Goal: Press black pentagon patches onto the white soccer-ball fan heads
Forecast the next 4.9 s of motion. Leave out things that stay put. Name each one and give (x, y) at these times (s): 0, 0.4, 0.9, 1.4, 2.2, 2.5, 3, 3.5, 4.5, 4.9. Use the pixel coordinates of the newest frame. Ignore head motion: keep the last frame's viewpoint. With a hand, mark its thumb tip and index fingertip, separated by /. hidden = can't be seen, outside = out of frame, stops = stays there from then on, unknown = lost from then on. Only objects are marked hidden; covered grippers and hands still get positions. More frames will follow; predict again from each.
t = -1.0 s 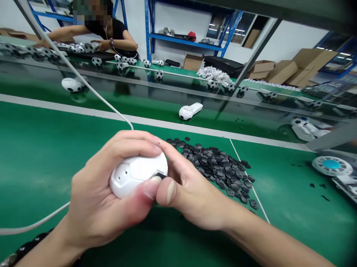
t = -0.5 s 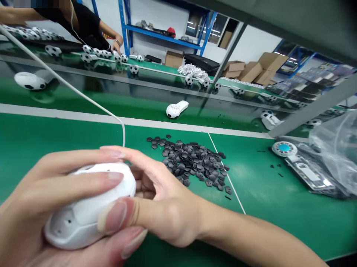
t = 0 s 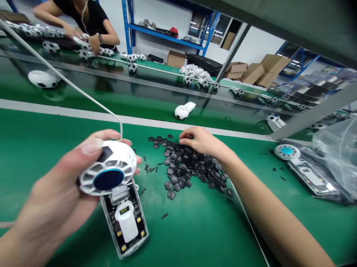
white soccer-ball handheld fan: (117, 205) (127, 205) (112, 214) (107, 220) (100, 209) (109, 204) (121, 192) (131, 207) (132, 205) (130, 208)
black pentagon patch: hidden hidden (123, 154) (121, 158) (104, 169) (108, 165) (118, 140) hidden hidden hidden
black pentagon patch: hidden (155, 142) (134, 169) (134, 173) (118, 197) (128, 170) (135, 150) (140, 148) (137, 147) (140, 149)
black pentagon patch: hidden hidden hidden hidden hidden hidden hidden (145, 161) (139, 163) (138, 167)
right hand: (179, 140)/(178, 141) (161, 143)/(156, 142) (141, 188)/(129, 178) (144, 194)/(129, 189) unknown

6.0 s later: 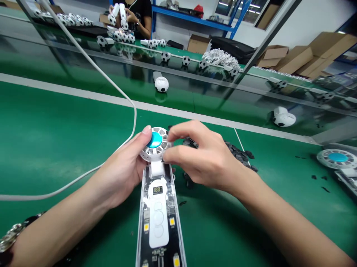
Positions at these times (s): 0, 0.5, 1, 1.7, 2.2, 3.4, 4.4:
white soccer-ball handheld fan: (158, 190) (160, 189) (139, 189) (145, 191) (152, 175) (164, 181) (164, 189)
left hand: (154, 129)/(165, 136) (158, 131)/(164, 134) (171, 146)/(170, 141) (189, 162)/(162, 128) (151, 125)/(158, 126) (149, 124)/(153, 128) (167, 142)/(164, 129)
right hand: (174, 149)/(164, 160) (168, 153)/(165, 153) (158, 160)/(152, 131) (162, 157)/(148, 122) (190, 125)/(193, 127) (158, 153)/(161, 159) (151, 162)/(149, 121)

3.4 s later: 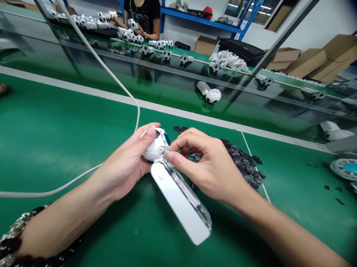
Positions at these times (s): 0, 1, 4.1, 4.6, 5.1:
white soccer-ball handheld fan: (170, 182) (171, 190) (237, 97) stops
white soccer-ball handheld fan: hidden hidden hidden (156, 177) (142, 154)
black pentagon patch: hidden hidden (244, 162) (207, 137) (158, 141)
left hand: (158, 124)/(161, 128) (177, 143)/(172, 129) unknown
right hand: (166, 154)/(169, 159) (160, 162)/(159, 120) (244, 164)/(238, 165) (203, 139)/(205, 141) (152, 140)/(168, 125)

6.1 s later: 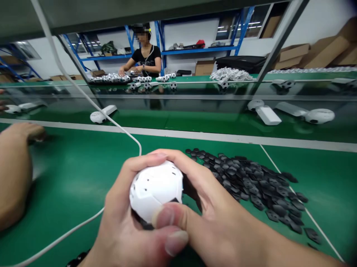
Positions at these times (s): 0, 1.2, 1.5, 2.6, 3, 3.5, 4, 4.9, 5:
white soccer-ball handheld fan: (156, 191) (155, 196) (156, 193) (162, 212) (162, 212) (167, 211) (152, 207) (153, 213) (154, 215)
black pentagon patch: (173, 202) (144, 160) (150, 154) (165, 154) (165, 154) (166, 160) (144, 169) (142, 170) (143, 171)
black pentagon patch: hidden hidden (175, 169) (169, 169) (167, 170) (171, 178) hidden hidden hidden
black pentagon patch: hidden hidden hidden hidden hidden hidden hidden (181, 162) (178, 156)
left hand: (196, 228)/(164, 164) (149, 150)/(159, 151) (150, 146)/(162, 156) (177, 168)/(169, 161) (174, 171)/(171, 156) (181, 184)/(162, 151) (147, 152)/(163, 158) (151, 150)/(169, 151) (150, 148)/(167, 150)
right hand: (142, 215)/(140, 176) (171, 175)/(171, 175) (172, 166)/(175, 168) (167, 166)/(168, 160) (155, 179)/(159, 148) (164, 185)/(156, 153) (178, 149)/(175, 152) (182, 161)/(181, 162) (180, 156)/(177, 158)

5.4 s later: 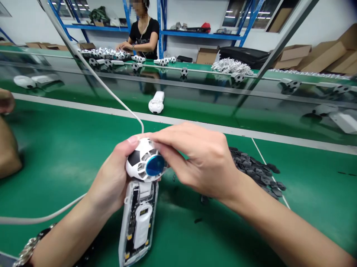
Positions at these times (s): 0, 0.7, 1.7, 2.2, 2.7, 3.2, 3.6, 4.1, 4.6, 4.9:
white soccer-ball handheld fan: (142, 197) (97, 170) (120, 190) (113, 196) (134, 169) (147, 198) (149, 201) (148, 205) (143, 204) (142, 207)
black pentagon patch: (165, 144) (119, 164) hidden hidden (123, 142) (149, 143) (155, 146) (160, 149) (146, 147) (149, 149)
black pentagon patch: hidden hidden hidden hidden hidden (180, 141) (179, 154) (167, 167) (160, 164) (154, 170)
left hand: (144, 134)/(157, 139) (122, 161)/(119, 144) (161, 198)/(144, 158) unknown
right hand: (157, 142)/(143, 145) (138, 175)/(124, 164) unknown

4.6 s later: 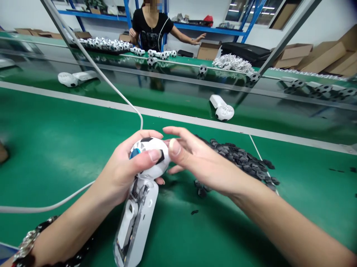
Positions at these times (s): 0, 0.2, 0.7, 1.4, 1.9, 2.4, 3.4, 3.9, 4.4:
white soccer-ball handheld fan: (142, 194) (142, 196) (146, 181) (145, 187) (147, 188) (148, 198) (147, 198) (146, 198) (164, 150)
black pentagon patch: (146, 139) (149, 141) (144, 147) hidden hidden hidden hidden hidden hidden
black pentagon patch: (160, 156) (154, 161) (152, 154) (149, 146) (159, 145) (165, 144) (168, 142) (170, 143) hidden
black pentagon patch: hidden hidden hidden (188, 137) (178, 147) (173, 151) (160, 161) (162, 162) hidden
left hand: (166, 150)/(162, 140) (153, 143)/(164, 142) (170, 179)/(151, 142) (156, 129)/(151, 130) (155, 134)/(156, 134) (154, 137)/(162, 145) (168, 154)/(169, 148) (180, 169)/(159, 129) unknown
right hand: (159, 139)/(158, 134) (139, 163)/(137, 141) (138, 175)/(134, 145) (191, 135)/(188, 139) (181, 144)/(184, 151) (176, 156)/(155, 165) (151, 167)/(151, 134) (159, 161)/(148, 128) (162, 175)/(160, 165)

